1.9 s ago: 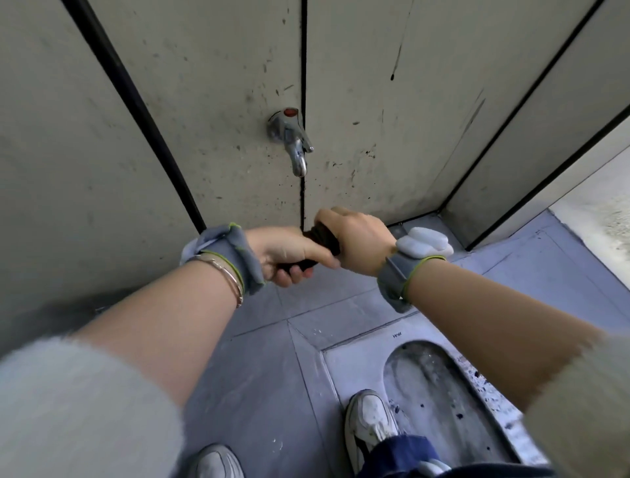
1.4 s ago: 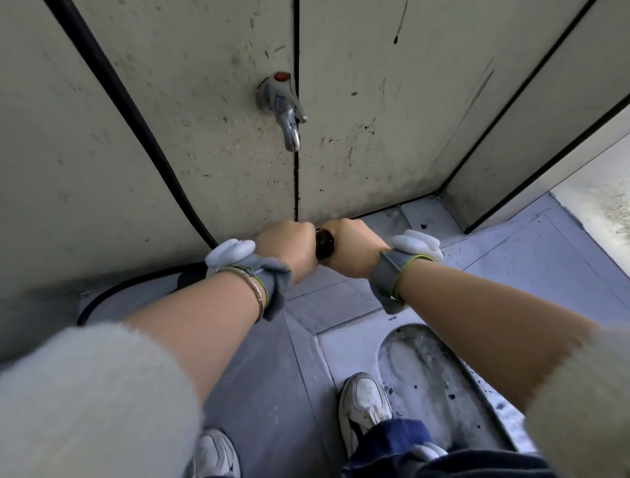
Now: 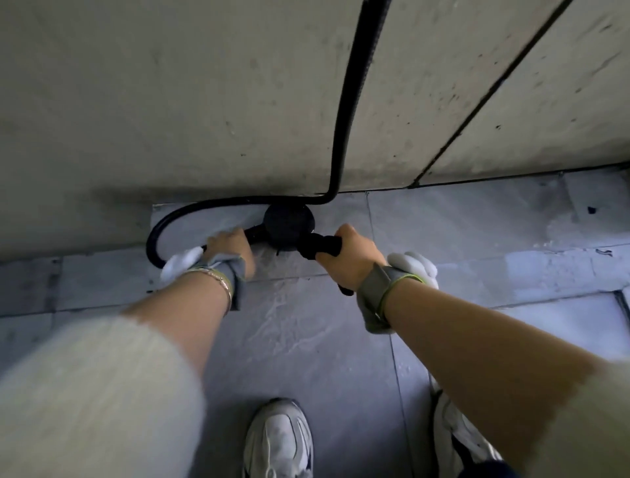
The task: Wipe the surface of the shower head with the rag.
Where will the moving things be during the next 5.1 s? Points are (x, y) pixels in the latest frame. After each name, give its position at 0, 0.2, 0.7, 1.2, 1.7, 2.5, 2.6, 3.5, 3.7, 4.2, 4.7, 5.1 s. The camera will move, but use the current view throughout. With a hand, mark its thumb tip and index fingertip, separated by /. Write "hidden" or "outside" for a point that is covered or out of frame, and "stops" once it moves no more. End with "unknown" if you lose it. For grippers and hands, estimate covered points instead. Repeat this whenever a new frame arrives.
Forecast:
dark brown rag: (325, 246) (333, 246) (473, 234) hidden hidden hidden hidden hidden hidden hidden hidden hidden
black handheld shower head with hose: (287, 226) (295, 244) (424, 241) hidden hidden hidden hidden hidden hidden hidden hidden hidden
left hand: (245, 253)/(234, 237) (246, 260)/(238, 249) (319, 275)/(305, 245) unknown
right hand: (318, 252)/(334, 247) (322, 252)/(339, 249) (475, 245)/(457, 182) unknown

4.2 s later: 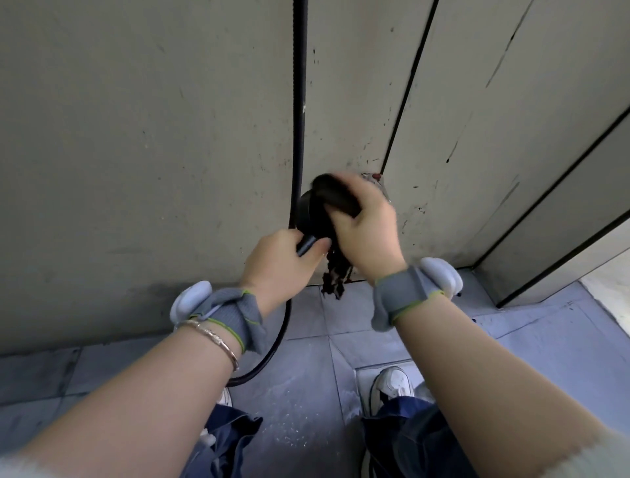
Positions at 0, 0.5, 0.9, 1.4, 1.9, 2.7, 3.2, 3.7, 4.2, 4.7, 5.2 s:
dark brown rag: (337, 204) (368, 194) (366, 191) (365, 191) (326, 209) (359, 202) (371, 191) (380, 196) (390, 202) (354, 181) (391, 224)
black handheld shower head with hose: (312, 214) (326, 204) (318, 193) (314, 180) (304, 171) (312, 173) (320, 183) (338, 186) (355, 193) (320, 202) (358, 224)
left hand: (326, 236)/(298, 260) (320, 213)/(311, 250) (297, 200)/(312, 240) (287, 188)/(315, 229) (278, 180)/(311, 217) (287, 177)/(320, 222) (301, 182)/(314, 232) (320, 184)/(328, 235) (327, 191)/(331, 246) (303, 202)/(309, 234) (328, 211)/(329, 249)
right hand: (335, 206)/(326, 175) (365, 199)/(361, 166) (364, 197)/(364, 163) (357, 191)/(364, 165) (327, 219)/(318, 177) (364, 178)/(372, 161) (376, 166)/(385, 142) (387, 173)/(390, 147) (386, 163)/(384, 155) (340, 181)/(340, 150) (374, 178)/(369, 181)

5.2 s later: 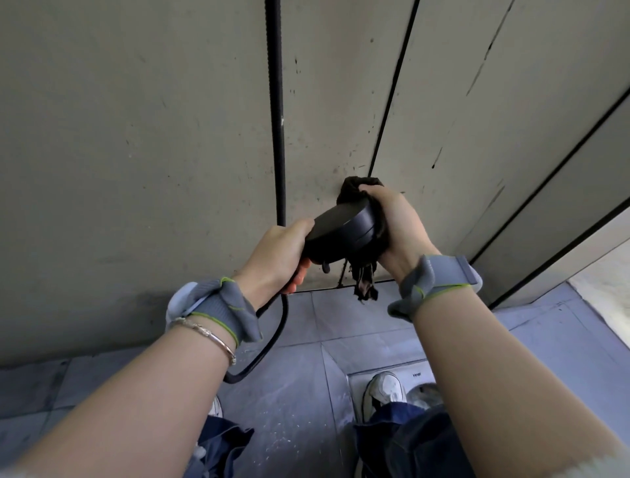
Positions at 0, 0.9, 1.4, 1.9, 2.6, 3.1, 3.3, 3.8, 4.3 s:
dark brown rag: (374, 232) (359, 234) (360, 196) (358, 213) (365, 227) (395, 213) (361, 201) (357, 199) (340, 230)
black handheld shower head with hose: (341, 232) (322, 220) (328, 224) (334, 215) (339, 228) (361, 220) (341, 227) (343, 234) (336, 250)
left hand: (311, 219)/(313, 258) (322, 218)/(289, 231) (336, 249)/(303, 238) (334, 246)/(300, 232) (346, 260)/(313, 244) (333, 263)/(293, 269) (331, 255)/(288, 263) (339, 251)/(298, 261) (333, 262)/(297, 266)
right hand: (357, 186)/(352, 189) (344, 188)/(353, 181) (348, 206)/(338, 173) (356, 185)/(354, 168) (346, 194)/(340, 205) (381, 182)/(384, 189) (345, 195)/(350, 181) (346, 194)/(351, 185) (326, 238)/(328, 217)

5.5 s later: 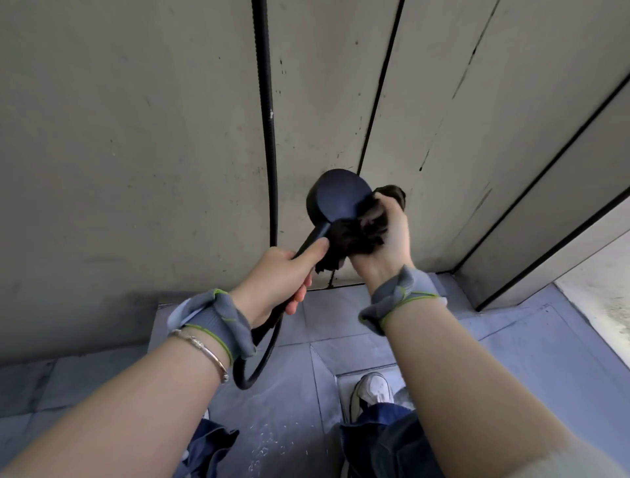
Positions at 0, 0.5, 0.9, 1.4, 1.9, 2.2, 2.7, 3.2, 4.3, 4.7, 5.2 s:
dark brown rag: (360, 229) (386, 205) (310, 240) (322, 251) (310, 264) (306, 286) (298, 292) (291, 306) (297, 342) (291, 313) (284, 283)
black handheld shower head with hose: (338, 200) (316, 186) (328, 165) (342, 180) (295, 168) (266, 187) (281, 171) (260, 179) (205, 155) (215, 160) (232, 154)
left hand: (328, 239)/(309, 279) (314, 233)/(301, 261) (305, 255)/(307, 232) (316, 261)/(317, 254) (294, 181)/(303, 201) (305, 209)/(310, 200) (324, 186)/(269, 170) (276, 198)/(304, 198) (218, 153)/(238, 166) (251, 157)/(239, 163) (274, 199)/(284, 225)
right hand: (363, 195)/(362, 196) (392, 181)/(399, 174) (308, 197)/(333, 190) (310, 209)/(306, 232) (294, 239)/(288, 235) (294, 269)/(283, 274) (274, 237)/(291, 232) (281, 281)/(266, 267) (279, 321)/(273, 306) (263, 305)/(273, 291) (266, 301)/(284, 268)

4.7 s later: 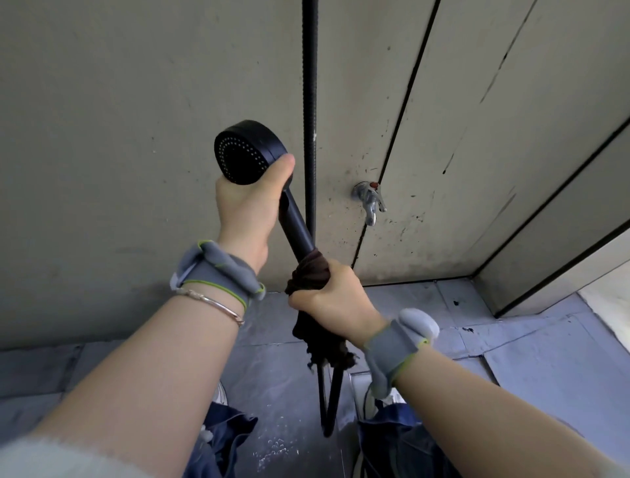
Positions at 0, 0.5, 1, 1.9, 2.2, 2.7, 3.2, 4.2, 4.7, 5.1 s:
dark brown rag: (317, 306) (311, 277) (379, 232) (365, 247) (353, 262) (344, 258) (322, 292) (387, 215) (366, 194) (429, 162)
black handheld shower head with hose: (253, 158) (268, 153) (339, 179) (353, 175) (362, 172) (366, 168) (332, 174) (374, 203) (360, 155) (415, 9)
left hand: (286, 156)/(274, 161) (305, 196)/(313, 222) (325, 218)/(349, 243) (341, 215)/(332, 233) (341, 235)/(360, 219) (328, 175)/(311, 167) (314, 167)/(314, 175) (347, 209)/(352, 201) (350, 209)/(334, 165) (364, 114)/(343, 51)
right hand: (291, 297)/(300, 284) (294, 293)/(311, 263) (377, 200)/(357, 205) (370, 200)/(358, 205) (337, 212)/(332, 209) (344, 226)/(329, 223) (298, 271)/(285, 262) (402, 177)/(401, 176) (318, 188)/(386, 163) (421, 71)/(416, 78)

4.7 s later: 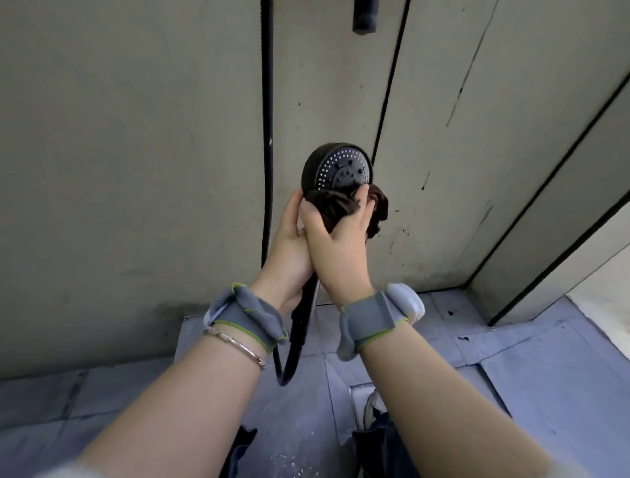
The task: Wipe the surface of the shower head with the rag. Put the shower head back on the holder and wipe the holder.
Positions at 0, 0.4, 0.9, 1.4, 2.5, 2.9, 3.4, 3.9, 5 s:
dark brown rag: (345, 208) (379, 178) (408, 29) outside hidden hidden hidden hidden hidden
black handheld shower head with hose: (338, 175) (359, 69) outside outside hidden hidden hidden hidden hidden
left hand: (331, 222)/(316, 184) (329, 144)/(312, 97) outside outside unknown
right hand: (302, 204)/(362, 182) (364, 113)/(364, 117) outside outside unknown

